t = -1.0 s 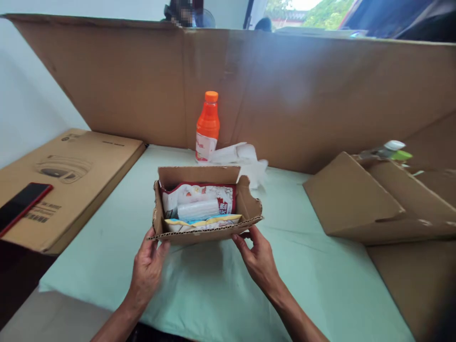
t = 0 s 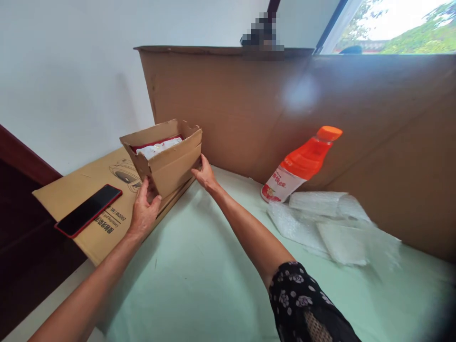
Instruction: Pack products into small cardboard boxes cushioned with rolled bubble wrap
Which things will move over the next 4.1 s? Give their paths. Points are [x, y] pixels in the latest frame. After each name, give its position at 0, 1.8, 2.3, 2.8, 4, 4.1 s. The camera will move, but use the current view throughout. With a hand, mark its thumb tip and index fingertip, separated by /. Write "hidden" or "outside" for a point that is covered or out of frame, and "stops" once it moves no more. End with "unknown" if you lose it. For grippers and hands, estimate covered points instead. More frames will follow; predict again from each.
small cardboard box with snack packets: [165, 160] [182, 154] stops
small cardboard box with white carton: hidden outside outside outside [275, 263] [276, 265]
bubble wrap sheet: [343, 242] [343, 242] [343, 242] [343, 242] outside outside
right hand: [192, 170]/[196, 152] outside unknown

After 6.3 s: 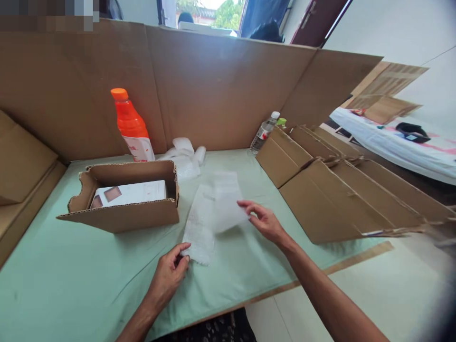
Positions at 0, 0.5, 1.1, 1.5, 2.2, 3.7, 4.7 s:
bubble wrap sheet: [200, 226] [203, 229] [202, 226] [200, 231] [202, 229] [239, 285] [231, 249]
bubble wrap sheet: [228, 201] [241, 230] [235, 226] [235, 226] [235, 226] [233, 222] hidden
bubble wrap sheet: [187, 165] [187, 165] [190, 165] [234, 202] [211, 201] hidden hidden
left hand: [189, 255]/[190, 244] [192, 259]/[189, 254] [188, 258]/[186, 257] [186, 261]/[185, 257] [204, 293]/[209, 268] [222, 294]/[227, 295] [222, 280]/[217, 253]
right hand: [247, 214]/[247, 215] [251, 212]/[243, 211] [201, 161]/[200, 163] [262, 209]/[265, 217] [210, 201]/[208, 190] [238, 221]/[236, 217] [236, 245]/[242, 245]

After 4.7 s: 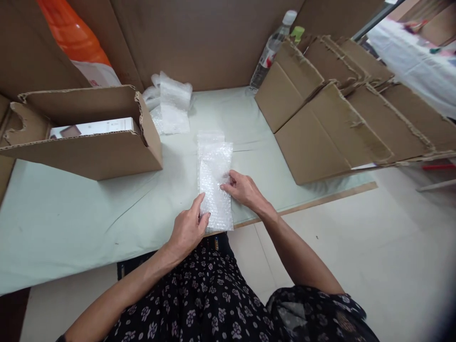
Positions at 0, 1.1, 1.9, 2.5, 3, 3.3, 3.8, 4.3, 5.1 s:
bubble wrap sheet: [215, 188] [212, 185] [208, 177] [204, 185] [202, 189] [205, 183] [188, 202] [181, 211] [133, 107]
left hand: [206, 213]/[203, 193] [201, 230]/[212, 217] [200, 202]/[205, 199] [194, 214]/[200, 203] [196, 214]/[201, 200] [197, 188]/[194, 176] [188, 208]/[189, 195] [178, 225]/[187, 210] [64, 143]/[71, 130]
right hand: [223, 186]/[228, 186] [234, 219]/[224, 219] [240, 206]/[233, 193] [215, 210]/[206, 207] [212, 212]/[205, 204] [209, 206]/[204, 193] [197, 205]/[198, 206] [187, 205]/[187, 192] [128, 90]/[135, 88]

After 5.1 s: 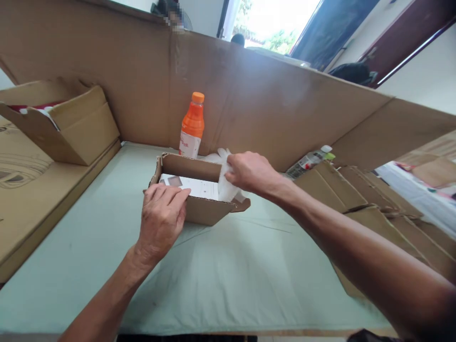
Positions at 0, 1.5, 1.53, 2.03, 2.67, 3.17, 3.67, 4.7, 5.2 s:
small cardboard box with white carton: [196, 192] [198, 191] [198, 191] [194, 190] [196, 190] [241, 196] outside outside [66, 168]
left hand: [182, 198]/[190, 191] [183, 199]/[193, 192] [183, 199]/[193, 192] [183, 198]/[193, 191] [158, 205]/[143, 182] [198, 216]/[192, 200] outside [5, 218]/outside [140, 252]/[140, 237]
right hand: [234, 174]/[233, 171] [228, 185]/[226, 186] [229, 186]/[228, 188] [229, 186]/[229, 187] [262, 199]/[254, 198] [254, 218]/[256, 220] [81, 187]/[79, 168] unknown

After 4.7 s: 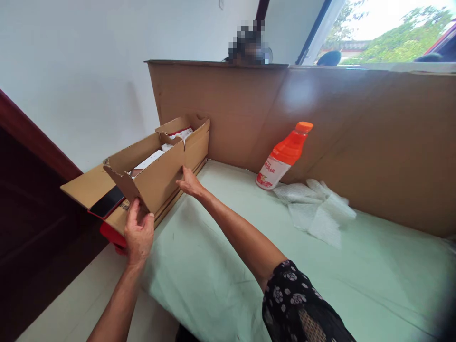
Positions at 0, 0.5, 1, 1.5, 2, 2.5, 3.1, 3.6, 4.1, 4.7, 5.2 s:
small cardboard box with white carton: [148, 173] [160, 174] stops
small cardboard box with purple tissue packs: hidden hidden hidden hidden [379, 313] [311, 245] [303, 243] [333, 258] stops
bubble wrap sheet: [335, 209] [335, 209] [335, 209] [335, 209] [335, 209] [335, 209] [438, 255] outside [309, 338] outside [301, 341]
left hand: [151, 211]/[137, 197] [222, 277]/[220, 259] [258, 320]/[263, 308] outside/[313, 319] [282, 317]/[256, 278] [256, 254]/[241, 238] [259, 257]/[240, 241] outside/[302, 312] [265, 302]/[249, 266] [287, 322]/[272, 304] [253, 318]/[250, 327]

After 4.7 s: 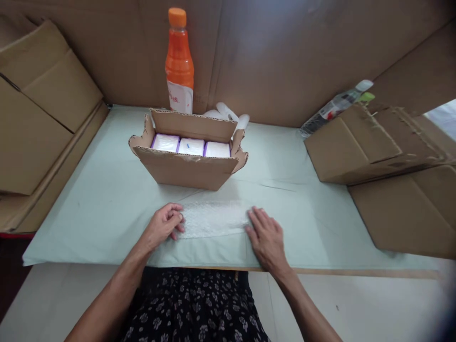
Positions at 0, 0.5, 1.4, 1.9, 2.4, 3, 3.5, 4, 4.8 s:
small cardboard box with purple tissue packs: [190, 154] [190, 154] [190, 154] [190, 154] [190, 154] [230, 154] [115, 124] [101, 98] hidden
bubble wrap sheet: [214, 219] [205, 221] [189, 133] [190, 146] [191, 142] [191, 142] [191, 142] [191, 142] hidden
left hand: [185, 216]/[184, 210] [169, 225]/[167, 231] [131, 128]/[147, 131] [149, 132]/[162, 131] [149, 116]/[159, 109] [184, 171]/[178, 156] [125, 162]/[97, 147] [125, 142]/[100, 127] unknown
right hand: [248, 225]/[244, 212] [236, 213]/[238, 220] [233, 138]/[224, 141] [235, 149]/[226, 150] [248, 131]/[239, 137] [243, 169]/[247, 163] [145, 127]/[145, 112] [127, 123]/[127, 117] [230, 190]/[227, 183]

